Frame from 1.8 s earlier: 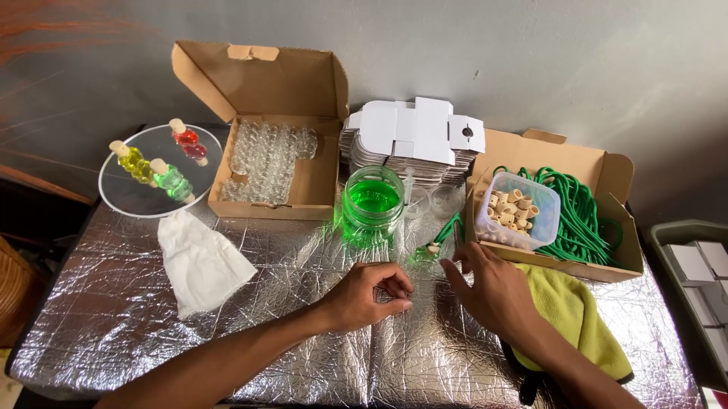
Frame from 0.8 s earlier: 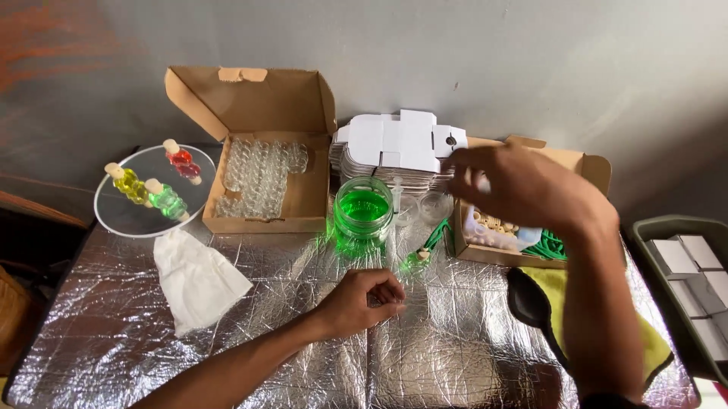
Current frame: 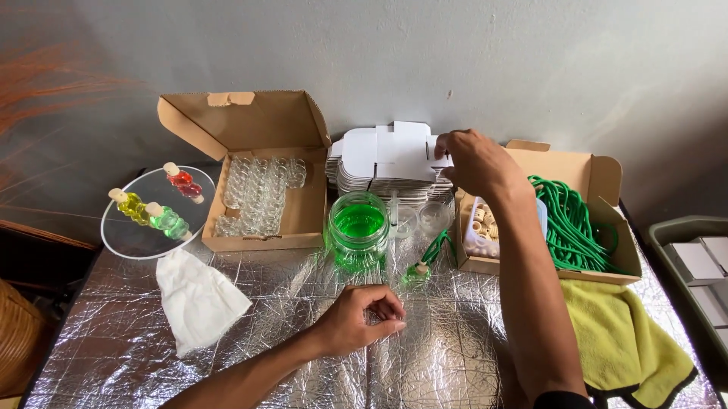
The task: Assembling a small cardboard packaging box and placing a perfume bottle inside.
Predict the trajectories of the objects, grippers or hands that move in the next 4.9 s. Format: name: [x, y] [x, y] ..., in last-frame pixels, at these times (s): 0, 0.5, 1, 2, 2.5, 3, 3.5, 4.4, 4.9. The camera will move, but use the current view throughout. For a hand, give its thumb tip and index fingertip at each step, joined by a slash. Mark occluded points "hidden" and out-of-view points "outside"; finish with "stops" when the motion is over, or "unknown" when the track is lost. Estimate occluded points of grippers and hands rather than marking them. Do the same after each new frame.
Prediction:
small folding cardboard box: [392, 151] [396, 152] [392, 119] [415, 292] [382, 328] [383, 335] [389, 338] [373, 298] [368, 259]
left hand: [402, 326]/[400, 316] [404, 327]/[402, 318] [403, 328]/[402, 317] [365, 287]/[380, 304] [370, 299]/[375, 275] [374, 296]/[366, 302] [370, 298]/[364, 278] [347, 285]/[329, 263] [335, 270]/[313, 231]
right hand: [449, 172]/[439, 158] [450, 170]/[444, 149] [434, 131]/[437, 113] [426, 253]/[417, 242] [380, 252]/[391, 270] [392, 235]/[389, 234] [429, 219]/[433, 220] [397, 252]/[396, 257] [397, 251]/[388, 215]

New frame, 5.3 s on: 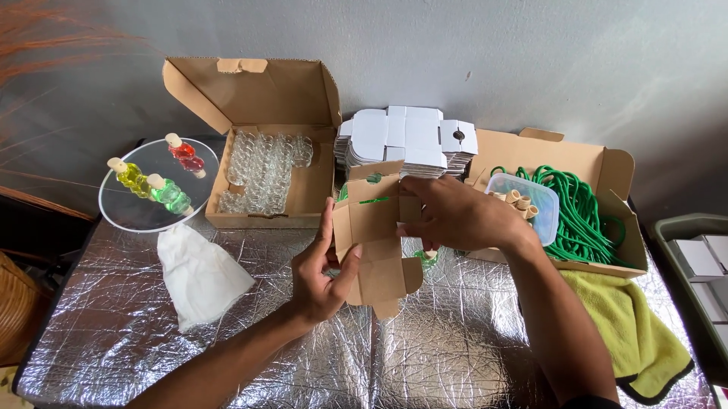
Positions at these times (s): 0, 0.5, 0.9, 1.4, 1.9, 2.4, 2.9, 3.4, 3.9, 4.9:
small folding cardboard box: [377, 239] [375, 245] [373, 243] [370, 255] [365, 256] [372, 260] [369, 278] [369, 285] [380, 309] [389, 317]
left hand: [352, 252]/[328, 209] [346, 258]/[335, 215] [340, 250]/[330, 212] [332, 251]/[332, 219] [336, 240]/[335, 212] [340, 234]/[343, 220] [336, 235]/[335, 214] [332, 235]/[338, 222] [369, 263]/[369, 241] [367, 259]/[374, 250]
right hand: [397, 226]/[399, 217] [406, 237]/[397, 212] [415, 222]/[404, 205] [403, 221]/[391, 210] [392, 232]/[384, 222] [385, 223]/[391, 219] [389, 226]/[375, 218] [381, 246]/[365, 237] [392, 267]/[400, 259] [402, 261]/[411, 271]

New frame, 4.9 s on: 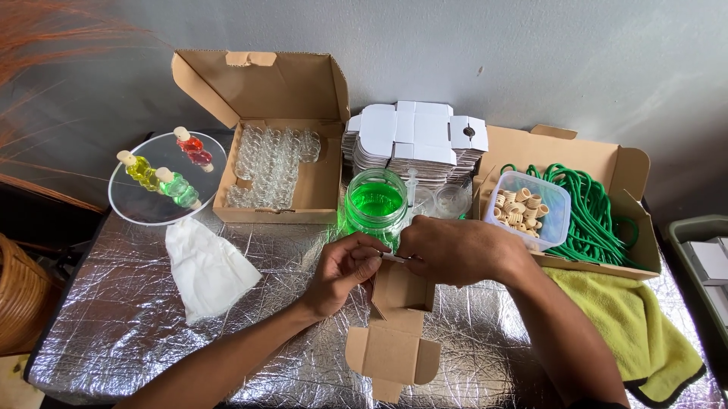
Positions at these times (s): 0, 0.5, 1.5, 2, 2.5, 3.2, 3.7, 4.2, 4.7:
small folding cardboard box: [397, 316] [393, 327] [343, 260] [328, 229] [356, 214] [374, 212] [367, 217] [370, 221] [391, 246]
left hand: [376, 257]/[382, 248] [385, 270]/[384, 265] [390, 295]/[383, 269] [341, 263]/[349, 238] [342, 253]/[347, 253] [379, 276]/[348, 223] [369, 268]/[340, 218] [370, 265]/[322, 241] [393, 278]/[342, 255]
right hand: [411, 259]/[420, 270] [394, 278]/[412, 283] [394, 238]/[386, 220] [374, 256]/[377, 221] [400, 278]/[364, 216] [421, 274]/[372, 214] [409, 270]/[381, 204] [413, 255]/[389, 240] [398, 269]/[400, 259]

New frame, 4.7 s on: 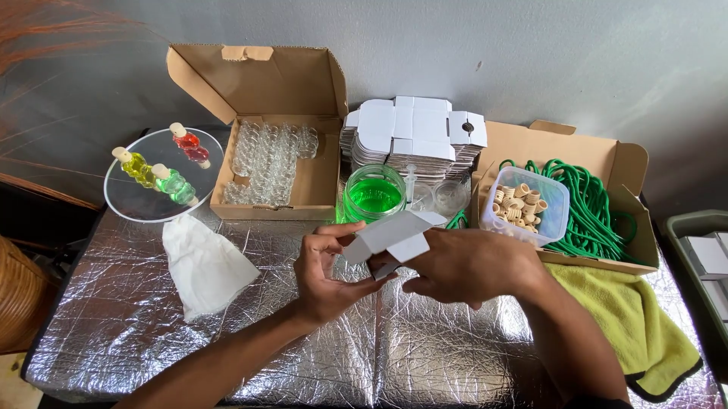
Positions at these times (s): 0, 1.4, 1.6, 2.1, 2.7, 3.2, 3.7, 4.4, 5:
small folding cardboard box: [389, 242] [400, 241] [409, 267] [417, 312] [410, 262] [400, 242] [393, 235] [412, 240] [420, 258]
perfume bottle with green cord: hidden hidden hidden hidden hidden [435, 249] [435, 249] [447, 236] [459, 223]
left hand: [392, 273]/[340, 251] [394, 299]/[360, 282] [400, 314]/[368, 294] [387, 336]/[385, 301] [395, 313]/[373, 255] [385, 295]/[349, 262] [388, 297]/[371, 241] [403, 287]/[397, 245] [409, 307]/[407, 259]
right hand: [396, 264]/[398, 255] [423, 262]/[388, 181] [418, 277]/[399, 214] [426, 314]/[399, 279] [415, 266]/[404, 180] [429, 217]/[411, 184] [437, 239]/[440, 213] [446, 252]/[443, 227] [465, 228]/[475, 222]

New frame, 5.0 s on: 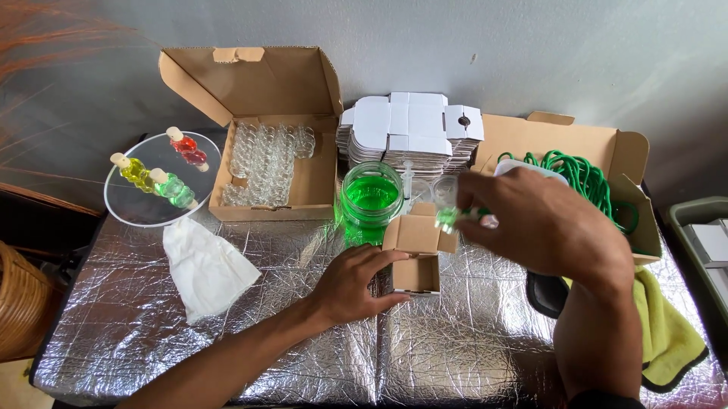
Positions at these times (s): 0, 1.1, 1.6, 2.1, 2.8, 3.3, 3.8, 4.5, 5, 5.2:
small folding cardboard box: [417, 253] [396, 249] [396, 250] [399, 245] stops
perfume bottle with green cord: [453, 217] [407, 254] [403, 246] [382, 263] [401, 277] [405, 287] [402, 285] [405, 284] [403, 283] [395, 273]
left hand: [408, 303]/[405, 255] [405, 288]/[387, 266] [404, 290]/[394, 247] [393, 281]/[379, 243] [396, 292]/[403, 259] [399, 298]/[413, 267] [398, 296]/[412, 263] [401, 297]/[414, 262] [386, 288]/[401, 264] [390, 286]/[401, 254]
right hand: [460, 222]/[470, 216] [412, 259]/[410, 255] [413, 247]/[417, 263] [399, 255]/[394, 272] [419, 262]/[425, 267] [418, 266]/[420, 270] [419, 254]/[421, 264] [423, 274]/[422, 275] [416, 255]/[414, 268] [411, 251]/[406, 259]

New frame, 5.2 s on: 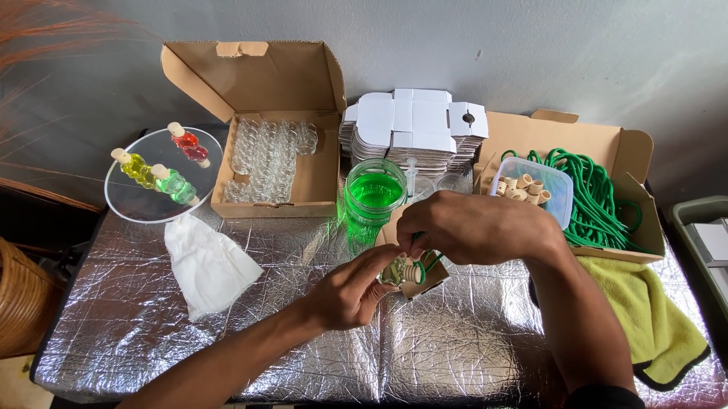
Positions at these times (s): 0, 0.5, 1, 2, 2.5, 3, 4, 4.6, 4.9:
perfume bottle with green cord: [399, 272] [390, 264] [393, 263] [418, 273] [417, 281] stops
left hand: [394, 284]/[404, 252] [388, 276]/[396, 240] [394, 279]/[397, 241] [416, 313]/[411, 286] [416, 302]/[410, 283] [413, 299]/[410, 285] [406, 288]/[397, 247] [410, 302]/[415, 289] [415, 317]/[429, 272]
right hand: [415, 250]/[410, 257] [403, 252]/[400, 253] [407, 241]/[408, 248] [427, 274]/[422, 259] [425, 286]/[413, 278] [441, 252]/[438, 254] [419, 264]/[413, 264] stops

